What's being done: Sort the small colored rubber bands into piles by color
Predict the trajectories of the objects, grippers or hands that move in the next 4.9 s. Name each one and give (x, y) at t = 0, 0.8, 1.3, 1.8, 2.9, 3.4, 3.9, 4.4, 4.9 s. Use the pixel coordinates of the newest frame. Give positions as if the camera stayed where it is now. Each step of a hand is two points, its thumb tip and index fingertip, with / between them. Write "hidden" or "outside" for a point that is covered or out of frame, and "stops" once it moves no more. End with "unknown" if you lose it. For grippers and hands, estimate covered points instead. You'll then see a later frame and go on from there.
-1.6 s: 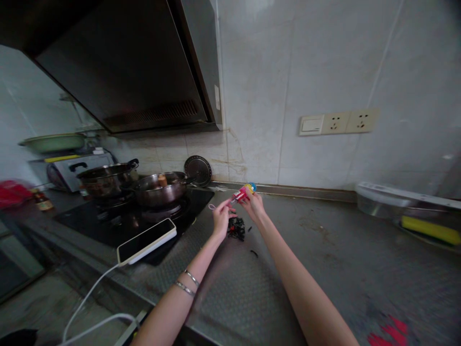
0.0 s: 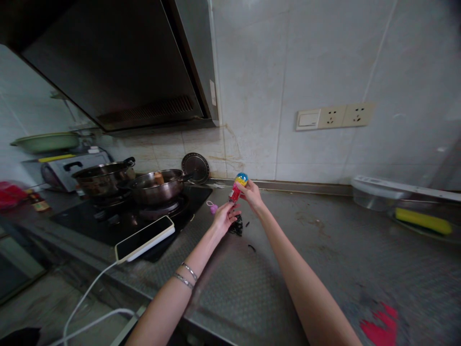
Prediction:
left hand: (233, 203)/(235, 202) (230, 211)/(231, 207) (224, 206)/(228, 205) (224, 206)/(227, 205) (228, 210)/(231, 204) (238, 215)/(237, 197) (241, 219)/(244, 204) (234, 210)/(235, 201) (231, 209)/(233, 206)
right hand: (237, 184)/(238, 181) (241, 182)/(244, 176) (239, 182)/(243, 174) (231, 191)/(237, 179) (240, 185)/(243, 182) (241, 187)/(242, 188) (239, 189)/(237, 184) (246, 184)/(249, 180) (235, 191)/(238, 177)

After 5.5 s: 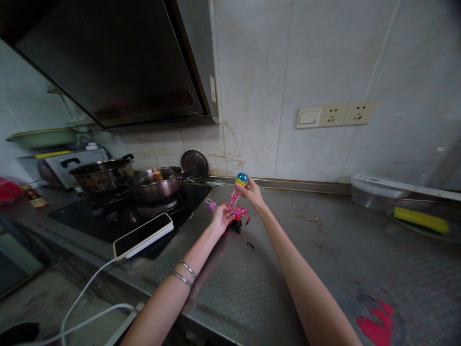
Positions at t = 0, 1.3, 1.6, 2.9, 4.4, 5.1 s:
clear plastic bottle: (239, 186) (228, 196) (233, 187) (238, 186) stops
left hand: (230, 209)/(230, 203) (220, 203)/(226, 199) (226, 204)/(228, 202) (224, 206)/(224, 200) (232, 204)/(233, 204) (229, 208)/(230, 202)
right hand: (238, 186)/(240, 176) (229, 200)/(229, 184) (232, 193)/(234, 177) (235, 187)/(240, 176) (232, 188)/(235, 171) (234, 187)/(238, 172)

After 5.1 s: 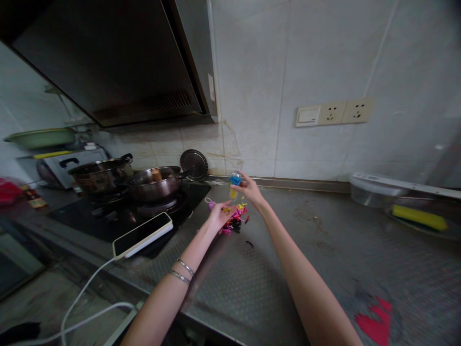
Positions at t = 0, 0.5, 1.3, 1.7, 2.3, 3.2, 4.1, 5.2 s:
clear plastic bottle: (235, 184) (232, 186) (233, 186) (232, 183) (229, 192) (241, 193) (238, 191) (239, 186)
left hand: (228, 207)/(229, 201) (227, 207)/(228, 200) (222, 201)/(226, 201) (219, 199)/(228, 198) (223, 200)/(229, 196) (228, 202)/(229, 200) (239, 206)/(238, 196) (229, 206)/(228, 204)
right hand: (233, 186)/(237, 171) (231, 191)/(232, 173) (232, 188)/(236, 174) (230, 187)/(235, 173) (231, 199)/(230, 182) (245, 185)/(245, 187) (239, 187)/(242, 181) (236, 187)/(241, 172)

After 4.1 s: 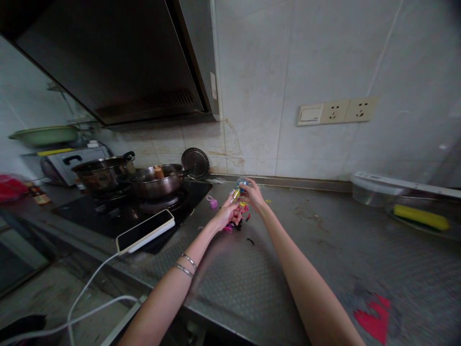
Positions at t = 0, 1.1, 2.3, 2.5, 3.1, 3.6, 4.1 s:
left hand: (240, 204)/(239, 194) (230, 204)/(230, 202) (231, 207)/(231, 194) (233, 209)/(236, 197) (230, 199)/(229, 197) (229, 202)/(230, 201) (227, 205)/(229, 199)

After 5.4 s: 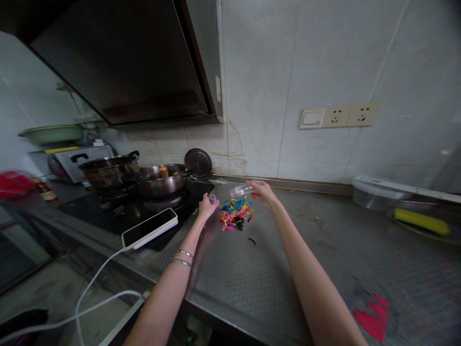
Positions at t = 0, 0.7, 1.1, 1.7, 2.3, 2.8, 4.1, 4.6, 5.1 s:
clear plastic bottle: (242, 190) (242, 196) (241, 198) (238, 199) (238, 202) (232, 204) (228, 185) (217, 189) (218, 190)
pink bottle cap with loop: (215, 202) (217, 189) (220, 189) (223, 193) (222, 194) (224, 191) (228, 173) (217, 176) (217, 177)
left hand: (219, 203)/(210, 193) (220, 190)/(216, 187) (221, 189)/(219, 186) (224, 191)/(224, 189) (224, 191)/(224, 191) (225, 189)/(224, 186) (232, 190)/(228, 185) (221, 192)/(217, 188) (223, 194)/(216, 187)
right hand: (249, 183)/(251, 183) (245, 189)/(245, 196) (242, 191)/(243, 198) (239, 193)/(240, 200) (236, 196)/(237, 201) (230, 206)/(229, 206) (254, 192)/(253, 186) (271, 201)/(267, 194) (265, 199)/(261, 194)

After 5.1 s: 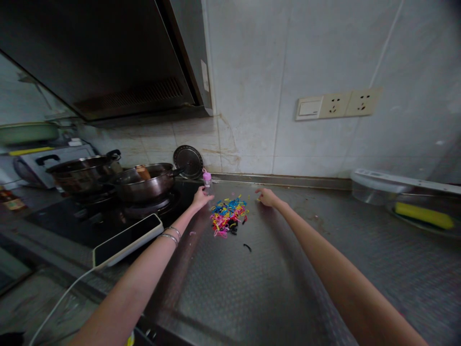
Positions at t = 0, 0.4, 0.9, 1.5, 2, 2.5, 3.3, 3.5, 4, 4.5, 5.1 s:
bunch of small colored rubber bands: (229, 215) (225, 218) (227, 217) (225, 216) (224, 216) (223, 218) (229, 223) (227, 223) (221, 224) (224, 225) (220, 224)
left hand: (214, 195)/(207, 188) (220, 209)/(224, 201) (224, 222)/(225, 216) (211, 196)/(208, 202) (206, 202)/(210, 199) (213, 200)/(212, 203) (228, 220)/(231, 213) (221, 214)/(225, 211) (212, 211)/(211, 217) (211, 213)/(218, 214) (206, 228)/(210, 226)
right hand: (260, 199)/(255, 193) (225, 217)/(225, 205) (228, 217)/(225, 212) (238, 187)/(241, 196) (246, 195)/(244, 187) (227, 191)/(231, 202) unknown

